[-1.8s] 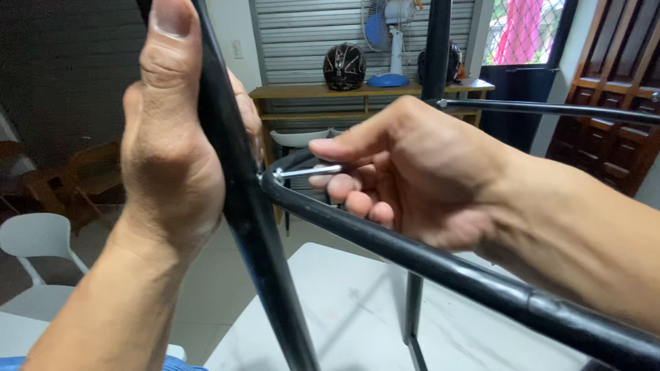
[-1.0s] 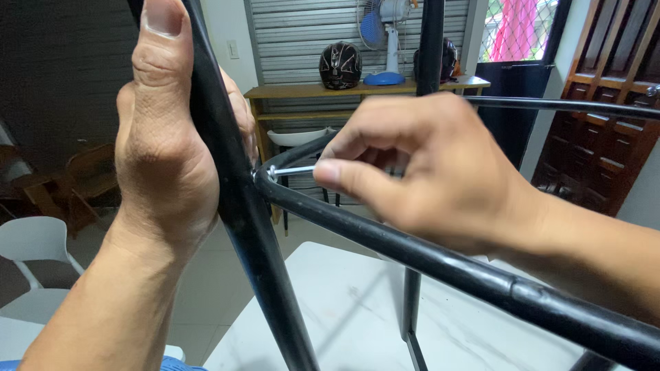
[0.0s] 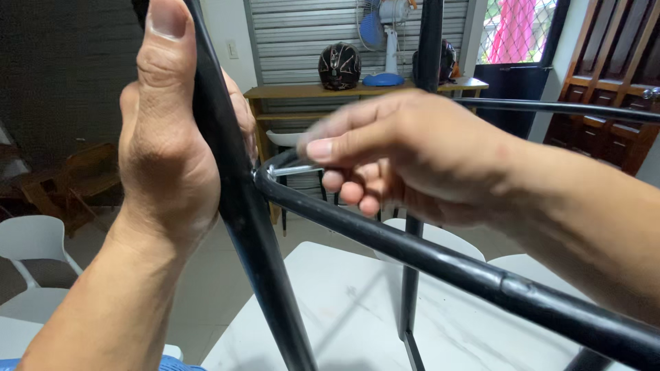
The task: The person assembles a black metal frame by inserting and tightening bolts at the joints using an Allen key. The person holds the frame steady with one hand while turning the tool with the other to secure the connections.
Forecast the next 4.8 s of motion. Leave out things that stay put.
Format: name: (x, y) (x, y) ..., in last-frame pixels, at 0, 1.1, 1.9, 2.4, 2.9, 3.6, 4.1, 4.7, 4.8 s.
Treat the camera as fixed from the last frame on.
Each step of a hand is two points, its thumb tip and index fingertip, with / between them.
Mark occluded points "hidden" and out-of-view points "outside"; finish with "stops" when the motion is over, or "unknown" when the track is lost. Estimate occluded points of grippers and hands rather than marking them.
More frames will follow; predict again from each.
black metal stool frame: (358, 231) (361, 228) (350, 213) (352, 213) (354, 215) (353, 215) (355, 217) (354, 222) (356, 224)
silver Allen key: (297, 169) (294, 169) (300, 165) (311, 142) (303, 162) (300, 163) (303, 164) (293, 166) (300, 158)
left hand: (156, 20)/(236, 129) (154, 21)/(240, 132) (169, 17)/(245, 135) (170, 17)/(240, 138) (170, 23)/(241, 138) (168, 26)/(242, 133) (167, 23)/(241, 135) (145, 19)/(237, 137) (144, 20)/(236, 136)
right hand: (324, 147)/(314, 154) (325, 164)/(325, 167) (326, 138)/(352, 225) (349, 154)/(348, 155) (340, 172)/(322, 162) (327, 177)/(309, 154) (315, 172)/(325, 171) (319, 176)/(317, 177) (332, 164)/(327, 165)

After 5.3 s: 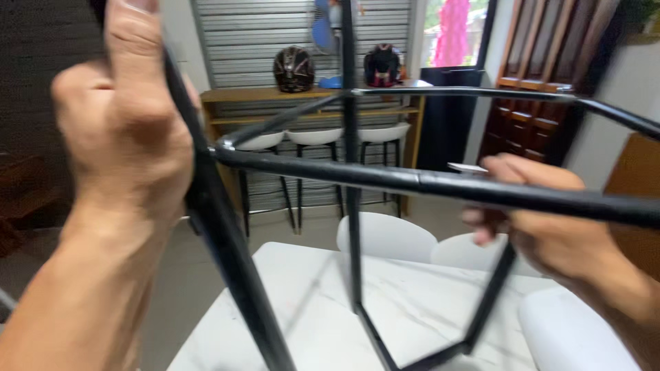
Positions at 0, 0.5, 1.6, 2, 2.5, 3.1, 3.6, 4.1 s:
black metal stool frame: (351, 177) (413, 229) (438, 260) (419, 240) (341, 200) (291, 199) (321, 191) (335, 199)
silver Allen key: (467, 168) hidden hidden outside (428, 330) (265, 157) (258, 138) (252, 127)
left hand: (140, 18)/(191, 117) (160, 49)/(204, 153) (201, 55)/(216, 79) (207, 41)/(209, 83) (175, 25)/(180, 94) (137, 30)/(173, 95) (143, 29)/(175, 102) (166, 36)/(183, 105)

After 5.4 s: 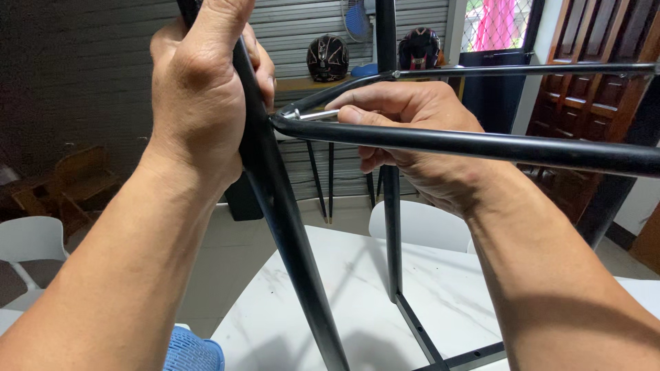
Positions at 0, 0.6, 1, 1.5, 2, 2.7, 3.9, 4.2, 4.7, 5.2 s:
right hand: (341, 112)/(327, 111) (343, 113)/(330, 106) (343, 112)/(332, 111) (340, 114)/(332, 113) (346, 110)/(338, 106) (352, 94)/(340, 99) (340, 115)/(338, 96) (337, 111)/(337, 103) (345, 115)/(337, 100) (327, 63)/(324, 87)

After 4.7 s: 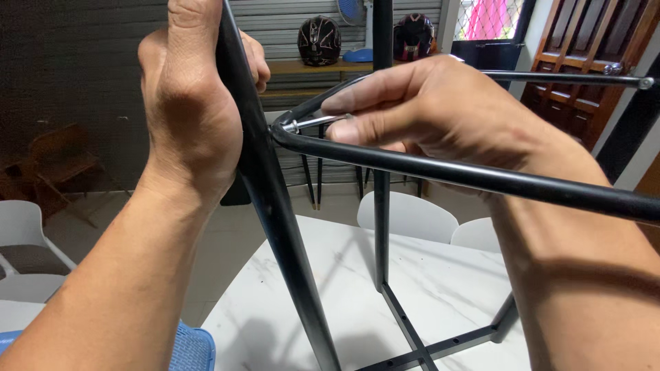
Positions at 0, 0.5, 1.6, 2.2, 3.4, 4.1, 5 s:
silver Allen key: (321, 121) (318, 121) (311, 120) (300, 123) (309, 123) (314, 124) (323, 119)
right hand: (341, 128)/(333, 110) (324, 76)/(321, 98) (333, 123)/(324, 103) (305, 126)/(301, 130) (336, 112)/(331, 110) (327, 100)/(328, 123) (344, 118)/(336, 92)

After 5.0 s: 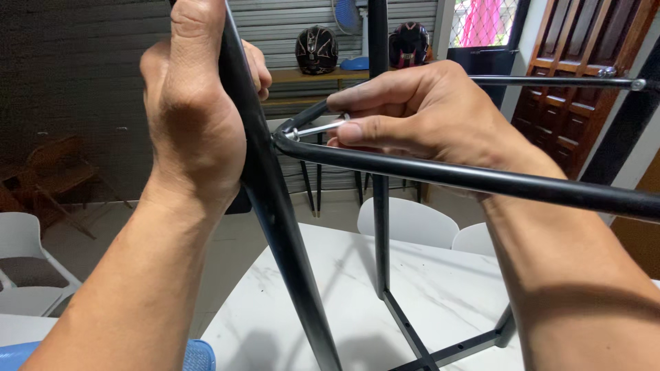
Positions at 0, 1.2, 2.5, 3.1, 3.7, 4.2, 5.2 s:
right hand: (344, 127)/(335, 101) (329, 98)/(328, 110) (319, 106)/(332, 133) (339, 128)/(333, 123) (335, 127)/(325, 105) (328, 108)/(325, 139) (316, 87)/(324, 105)

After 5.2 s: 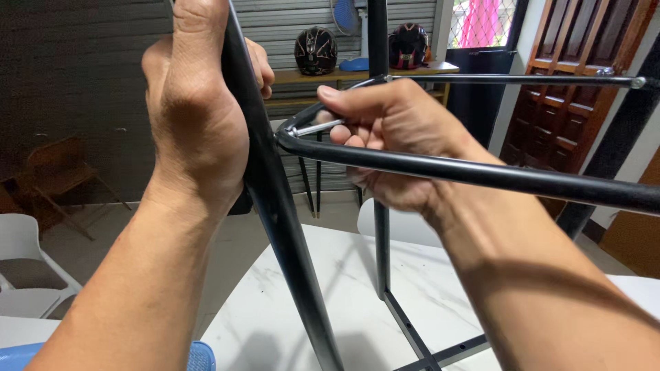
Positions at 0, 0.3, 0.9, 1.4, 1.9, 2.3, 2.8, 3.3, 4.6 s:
silver Allen key: (319, 127) (326, 127) (315, 122) (310, 127) (310, 130) (307, 131) (320, 127) (313, 128) (300, 131)
left hand: outside/(257, 92) (184, 7)/(257, 95) (186, 14)/(256, 96) outside/(250, 94) outside/(253, 89) outside/(251, 84) outside/(254, 92) outside/(254, 91) outside/(251, 87)
right hand: (318, 86)/(325, 104) (345, 131)/(337, 97) (339, 116)/(330, 118) (341, 127)/(337, 113) (322, 112)/(323, 109) (322, 127)/(326, 141) (329, 139)/(327, 112) (322, 92)/(319, 102) (324, 130)/(328, 127)

